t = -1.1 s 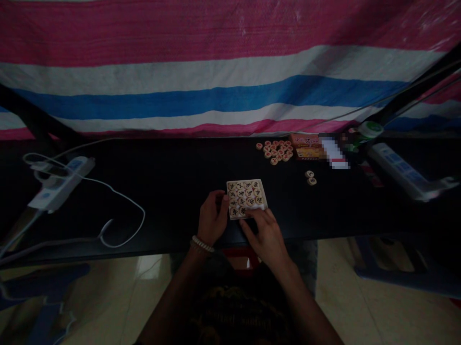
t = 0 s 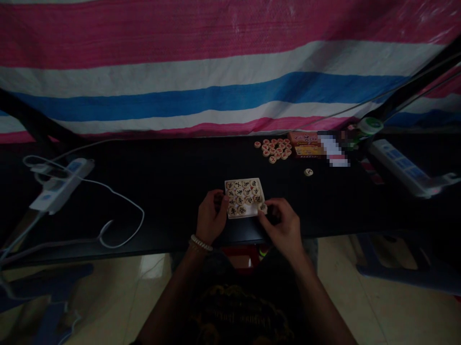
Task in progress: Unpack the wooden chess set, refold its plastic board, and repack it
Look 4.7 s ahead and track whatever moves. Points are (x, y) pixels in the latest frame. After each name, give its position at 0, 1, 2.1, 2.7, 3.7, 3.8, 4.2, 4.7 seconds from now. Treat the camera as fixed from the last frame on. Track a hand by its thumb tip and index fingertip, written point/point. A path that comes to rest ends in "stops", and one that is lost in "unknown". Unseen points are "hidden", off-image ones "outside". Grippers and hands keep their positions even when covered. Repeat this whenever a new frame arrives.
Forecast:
wooden chess piece, black character: (262, 207) (250, 210) stops
wooden chess piece, black character: (308, 172) (308, 172) (263, 209) (259, 208) stops
wooden chess piece, red character: hidden hidden hidden hidden hidden hidden (263, 164) (238, 185)
right hand: (263, 210)/(265, 204) (259, 220)/(259, 212) (263, 213)/(262, 206) (275, 177)/(275, 163) (245, 181)/(242, 175) (260, 169)/(258, 161) (263, 167)/(260, 166) (239, 189)/(235, 188)

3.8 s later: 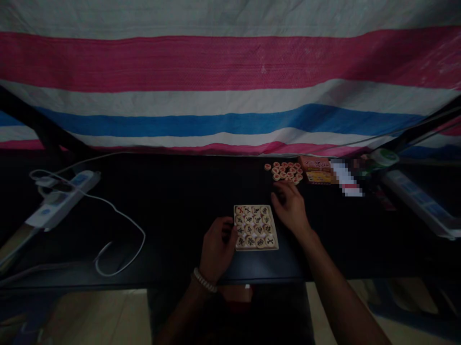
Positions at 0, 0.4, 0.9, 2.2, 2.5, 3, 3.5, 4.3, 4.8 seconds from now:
wooden chess piece, red character: hidden (273, 188) (248, 211) hidden (247, 208) stops
left hand: (236, 228)/(234, 222) (235, 227)/(234, 224) (235, 227)/(232, 220) (246, 195)/(247, 202) (245, 194)/(246, 200) (246, 194)/(246, 200) (246, 193)/(245, 200) (242, 191)/(244, 199) (242, 190)/(244, 199)
right hand: (272, 195)/(269, 186) (274, 191)/(270, 190) (249, 217)/(246, 214) (259, 214)/(254, 209) (293, 189)/(294, 181) (273, 208)/(273, 205) (290, 189)/(292, 179) (247, 225)/(243, 219) (275, 192)/(273, 182)

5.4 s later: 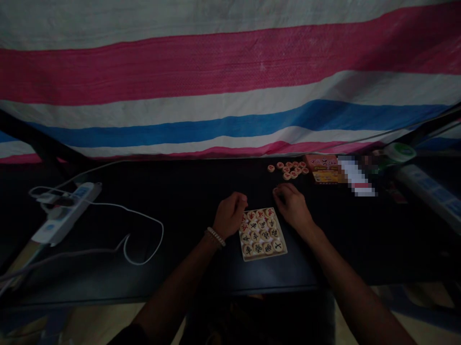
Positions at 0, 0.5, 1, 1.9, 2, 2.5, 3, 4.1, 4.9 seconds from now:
wooden chess piece, red character: (276, 192) (253, 226) stops
wooden chess piece, red character: hidden hidden (284, 180) (264, 223) stops
wooden chess piece, red character: (271, 168) (271, 168) (271, 168) (271, 168) (271, 167) (279, 200) (273, 221) stops
wooden chess piece, red character: hidden hidden hidden hidden hidden hidden hidden (291, 189) (247, 239)
left hand: (245, 197)/(248, 203) (246, 196)/(248, 203) (248, 199)/(248, 204) (252, 203)/(251, 204) (253, 206)/(252, 204) (259, 237)/(261, 209) (259, 235)/(261, 210) (255, 211)/(257, 205) (253, 207)/(255, 204)
right hand: (276, 193)/(273, 195) (256, 233)/(252, 226) (282, 189)/(280, 182) (277, 193)/(273, 182) (273, 183)/(268, 169) (277, 203)/(275, 198) (272, 230)/(269, 220) (290, 189)/(288, 189) (274, 212)/(273, 202)

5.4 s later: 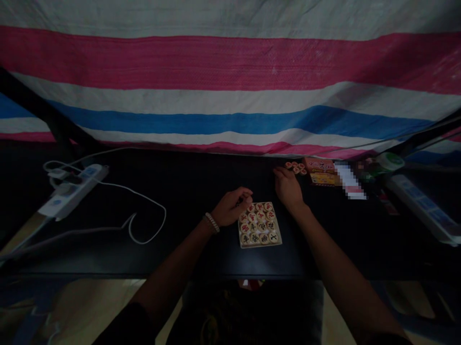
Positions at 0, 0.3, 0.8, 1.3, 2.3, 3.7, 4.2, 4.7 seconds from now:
wooden chess piece, red character: hidden (283, 195) (254, 227) stops
wooden chess piece, red character: hidden hidden (296, 198) (288, 206) (262, 226) stops
wooden chess piece, red character: hidden hidden hidden hidden (297, 171) (272, 226) stops
wooden chess piece, red character: hidden hidden hidden hidden hidden (305, 173) (302, 172) (289, 203)
right hand: (278, 179)/(271, 171) (283, 199)/(278, 195) (260, 232)/(255, 226) (288, 208)/(284, 205) (291, 186)/(293, 174) (272, 232)/(269, 227) (289, 180)/(295, 171) (288, 202)/(285, 199)

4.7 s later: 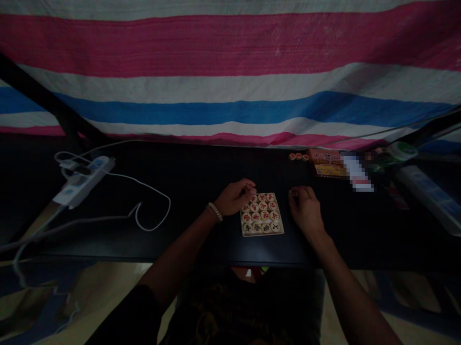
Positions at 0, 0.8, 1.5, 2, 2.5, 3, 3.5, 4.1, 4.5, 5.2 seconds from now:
wooden chess piece, red character: (292, 194) (248, 228) stops
wooden chess piece, red character: (292, 156) (292, 156) (287, 185) (256, 228) stops
wooden chess piece, red character: (299, 156) (299, 156) (299, 156) (299, 156) (299, 156) (296, 190) (286, 227) (267, 227) stops
wooden chess piece, red character: (305, 157) (305, 157) (305, 157) (305, 157) (305, 157) (305, 157) (305, 157) (305, 157) (300, 169) (277, 226)
right hand: (292, 193)/(289, 190) (271, 216)/(268, 208) (288, 190)/(281, 184) (256, 232)/(255, 226) (290, 172)/(294, 159) (293, 195)/(292, 186) (283, 228)/(285, 222) (293, 181)/(296, 170) (293, 174)/(293, 169) (276, 235)/(272, 226)

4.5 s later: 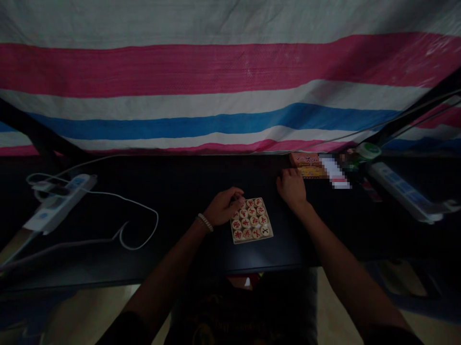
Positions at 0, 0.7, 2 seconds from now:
orange printed box lid: (309, 166) (309, 166) (283, 198)
wooden chess piece, red character: (284, 172) (265, 230) (265, 230)
left hand: (244, 200)/(245, 197) (244, 201)/(245, 197) (230, 237)/(226, 222)
right hand: (278, 178)/(278, 173) (265, 239)/(261, 231) (278, 220)/(277, 186)

